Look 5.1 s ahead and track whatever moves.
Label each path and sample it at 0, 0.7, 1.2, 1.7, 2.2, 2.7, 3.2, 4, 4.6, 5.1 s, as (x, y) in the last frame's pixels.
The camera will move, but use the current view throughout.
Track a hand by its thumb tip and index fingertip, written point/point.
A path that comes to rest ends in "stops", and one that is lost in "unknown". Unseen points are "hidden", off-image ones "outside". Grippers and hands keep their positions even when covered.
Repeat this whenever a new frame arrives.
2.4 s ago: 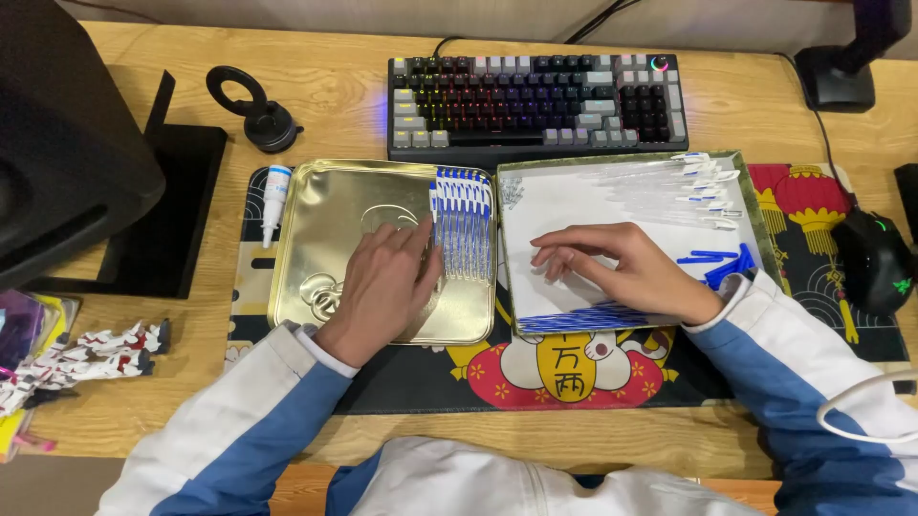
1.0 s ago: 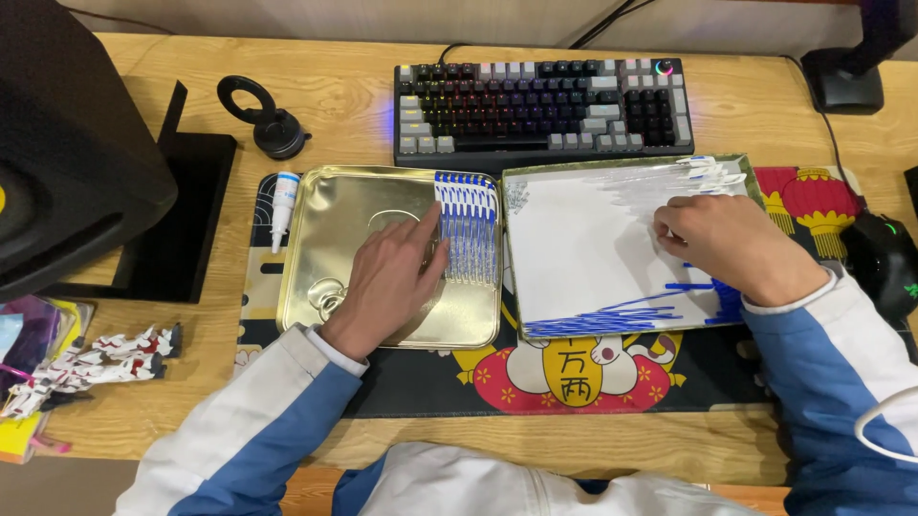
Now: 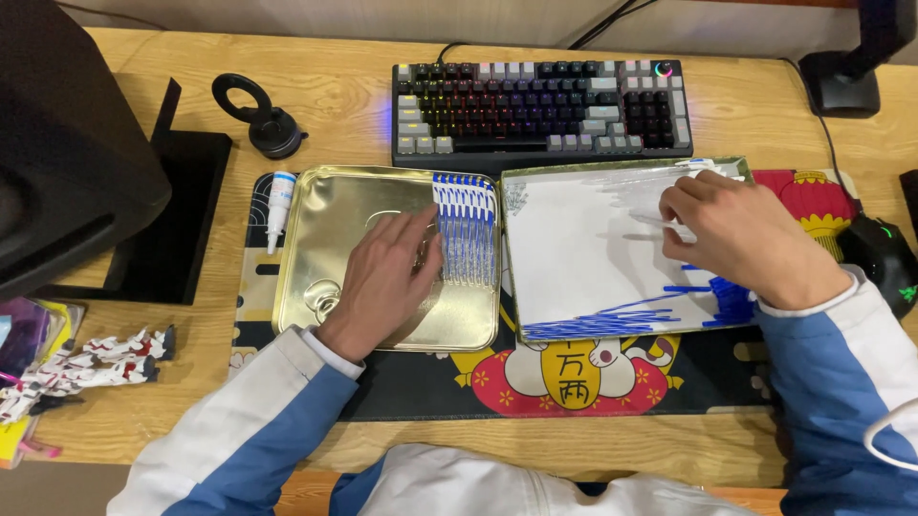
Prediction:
clear pen barrel with white clip: (666, 224) (530, 266) (538, 271) (534, 264) (530, 259) (528, 257) (524, 255) (508, 231) (507, 238) (497, 221)
left hand: (438, 241)/(437, 205) (477, 281)/(501, 254) (479, 286)/(502, 266) (477, 279)/(498, 262) (475, 279)/(495, 258) (476, 278)/(493, 257) (473, 275)/(490, 253) (459, 259)/(476, 238) (454, 262)/(476, 243) (458, 266)/(464, 251)
right hand: (667, 231)/(677, 218) (533, 273)/(515, 266) (593, 209)/(544, 232) (534, 252)/(517, 218) (545, 257)/(525, 226) (552, 251)/(543, 243) (549, 264)/(553, 245) (577, 206)/(567, 203) (567, 221)/(556, 213) (629, 310)/(610, 300)

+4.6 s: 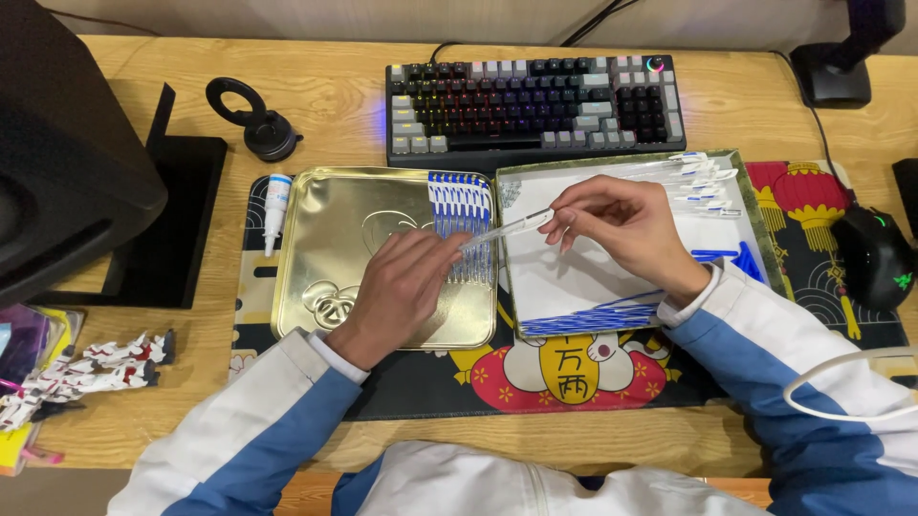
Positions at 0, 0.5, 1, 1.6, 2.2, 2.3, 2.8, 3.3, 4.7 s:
clear pen barrel with white clip: (502, 231) (493, 215) (491, 228) (495, 229) (501, 236) (502, 238) (512, 246) (514, 259) (516, 261)
thin blue ink refill: hidden hidden hidden (648, 293) (693, 191) (681, 195) (639, 209) (526, 256) (507, 263)
left hand: (451, 257)/(472, 238) (455, 261)/(461, 247) (458, 260)/(464, 251) (458, 260)/(464, 251) (463, 269)/(472, 257) (464, 271)/(473, 261) (467, 273)/(482, 261) (476, 285)/(478, 272) (473, 277)/(490, 267)
right hand: (562, 215)/(551, 207) (625, 301)/(607, 292) (629, 311)/(636, 318) (625, 300)/(624, 301) (645, 204)/(627, 200) (631, 208)/(622, 208) (599, 225)/(583, 232) (623, 282)/(589, 255) (610, 256)/(603, 254)

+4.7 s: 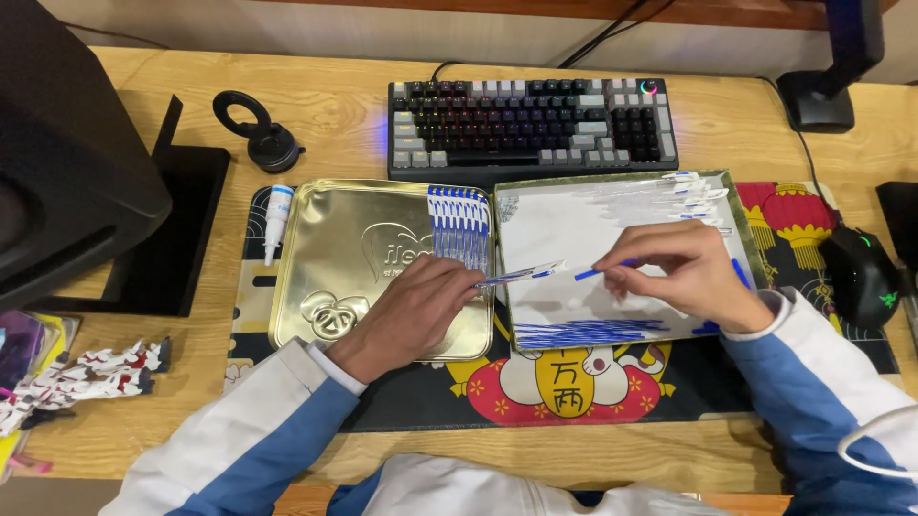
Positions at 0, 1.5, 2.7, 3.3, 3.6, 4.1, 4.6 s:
blue pen plunger: (607, 268) (601, 240) (596, 245) (593, 245) (592, 247) (584, 258) (572, 280)
right hand: (605, 273)/(598, 271) (598, 242)/(595, 238) (591, 246)/(587, 242) (587, 250)/(580, 246) (583, 251)/(579, 246) (568, 267)/(564, 257) (574, 283)/(554, 278)

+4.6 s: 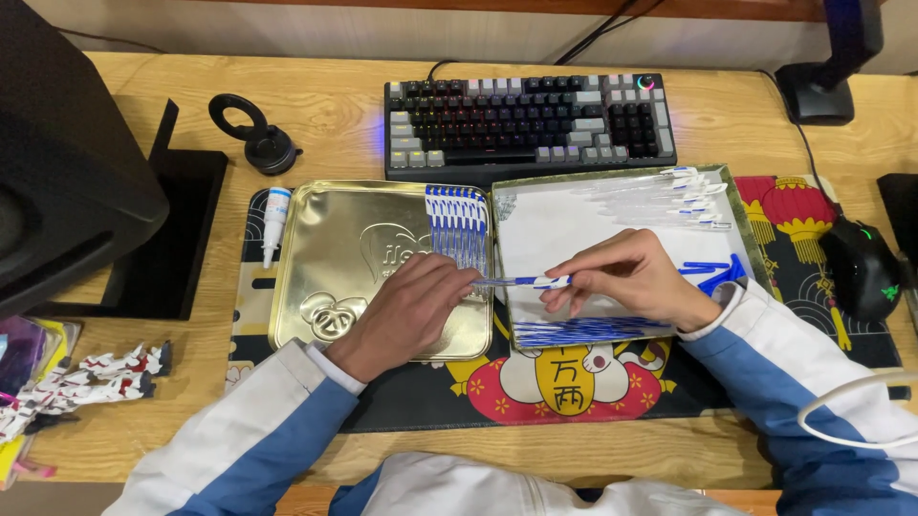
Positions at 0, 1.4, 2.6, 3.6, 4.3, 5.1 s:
clear pen barrel with white clip: (515, 281) (526, 288) (515, 259) (424, 230) stops
thin blue ink refill: (503, 282) (513, 288) (507, 262) hidden hidden hidden
blue pen plunger: (568, 280) (579, 285) (572, 246) (427, 187) stops
left hand: (463, 289)/(485, 273) (472, 294)/(496, 276) (463, 281)/(488, 255) (427, 271)/(413, 231) (442, 268)/(421, 231) (442, 265)/(421, 229)
right hand: (570, 283)/(550, 278) (584, 290)/(524, 284) (552, 272)/(534, 216) (553, 274)/(526, 227) (550, 278)/(523, 257) (547, 279)/(521, 262)

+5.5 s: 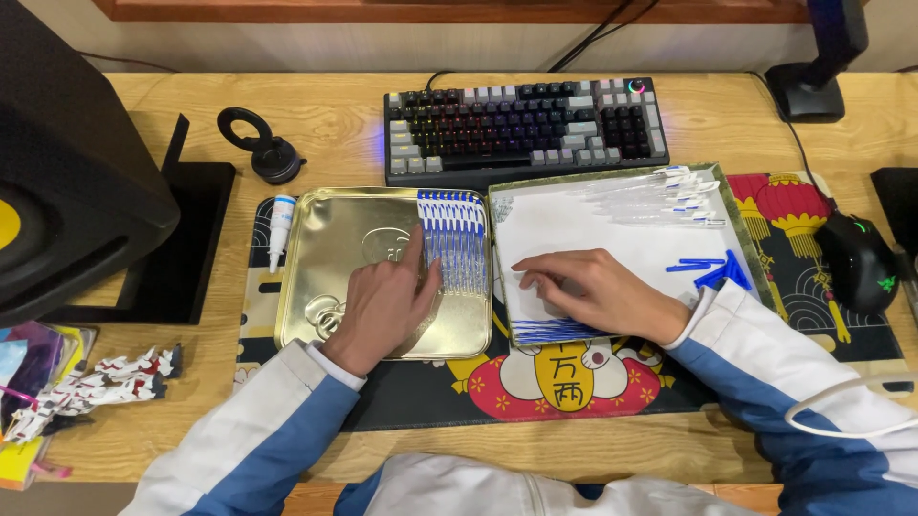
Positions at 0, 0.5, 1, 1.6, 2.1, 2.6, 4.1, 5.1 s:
clear pen barrel with white clip: hidden hidden hidden hidden hidden (635, 181) (603, 236) (527, 275)
left hand: (436, 265)/(417, 235) (438, 265)/(417, 233) (439, 268)/(419, 234) (436, 264)/(417, 233) (439, 265)/(418, 233) (438, 266)/(419, 222) (429, 254)/(428, 219) (468, 288)/(488, 269)
right hand: (539, 278)/(515, 266) (540, 278)/(515, 267) (556, 255)/(539, 245) (611, 240)/(611, 235) (606, 193)/(609, 167) (624, 194)/(626, 176) (581, 244)/(568, 224) (532, 285)/(512, 253)

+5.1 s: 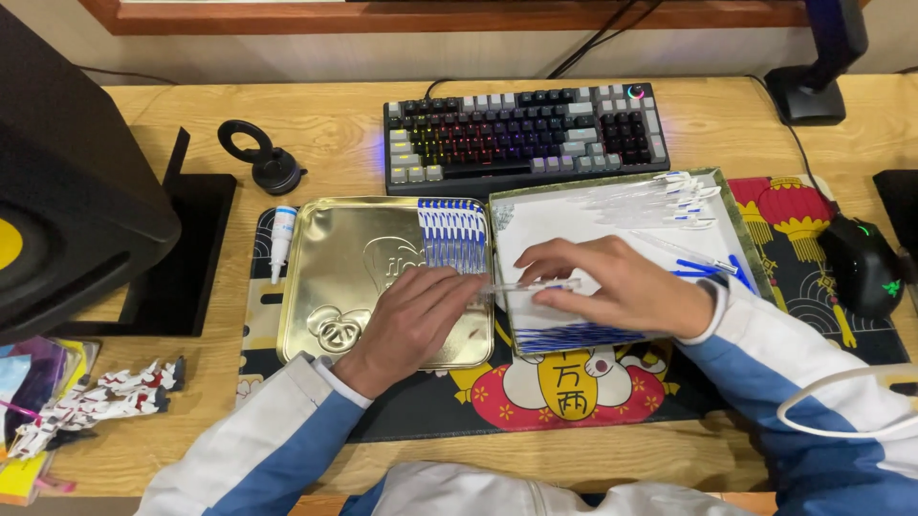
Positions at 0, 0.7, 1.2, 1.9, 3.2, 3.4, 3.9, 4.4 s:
clear pen barrel with white clip: (526, 287) (515, 274) (514, 272) (514, 263) (518, 266) (515, 262) (500, 243) (496, 243)
left hand: (468, 300)/(488, 281) (463, 295)/(472, 272) (460, 291)/(476, 272) (464, 288)/(472, 267) (468, 291)/(476, 271) (459, 289)/(476, 269) (450, 279)/(464, 252) (445, 277)/(459, 253)
right hand: (532, 297)/(511, 264) (610, 307)/(599, 298) (575, 334)/(583, 328) (665, 320)/(652, 316) (611, 267)/(606, 260) (556, 255)/(535, 221) (522, 272)/(508, 232) (524, 271)/(516, 250)

